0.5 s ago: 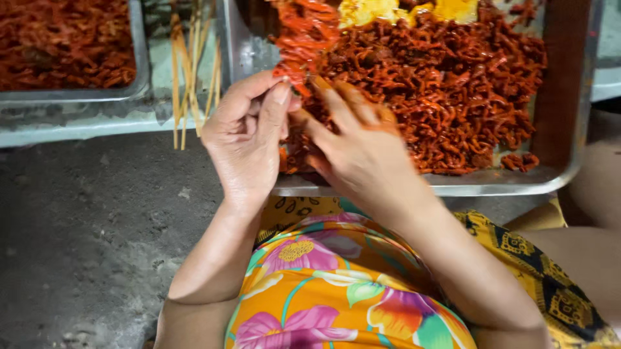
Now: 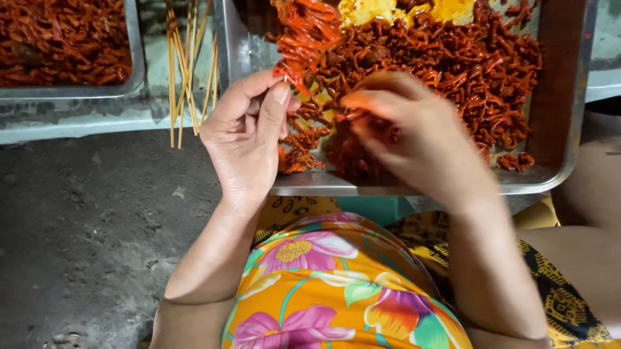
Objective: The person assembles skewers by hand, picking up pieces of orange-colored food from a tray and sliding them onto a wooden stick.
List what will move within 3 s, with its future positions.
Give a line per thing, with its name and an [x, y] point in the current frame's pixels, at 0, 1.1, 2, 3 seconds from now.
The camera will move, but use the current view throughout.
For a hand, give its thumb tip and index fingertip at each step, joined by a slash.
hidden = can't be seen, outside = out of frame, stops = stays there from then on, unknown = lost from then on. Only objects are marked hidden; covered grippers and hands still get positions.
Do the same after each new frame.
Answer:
right hand: [359, 136]/[348, 107] [349, 195]/[308, 161] [385, 115]/[382, 102] [392, 111]/[390, 95]

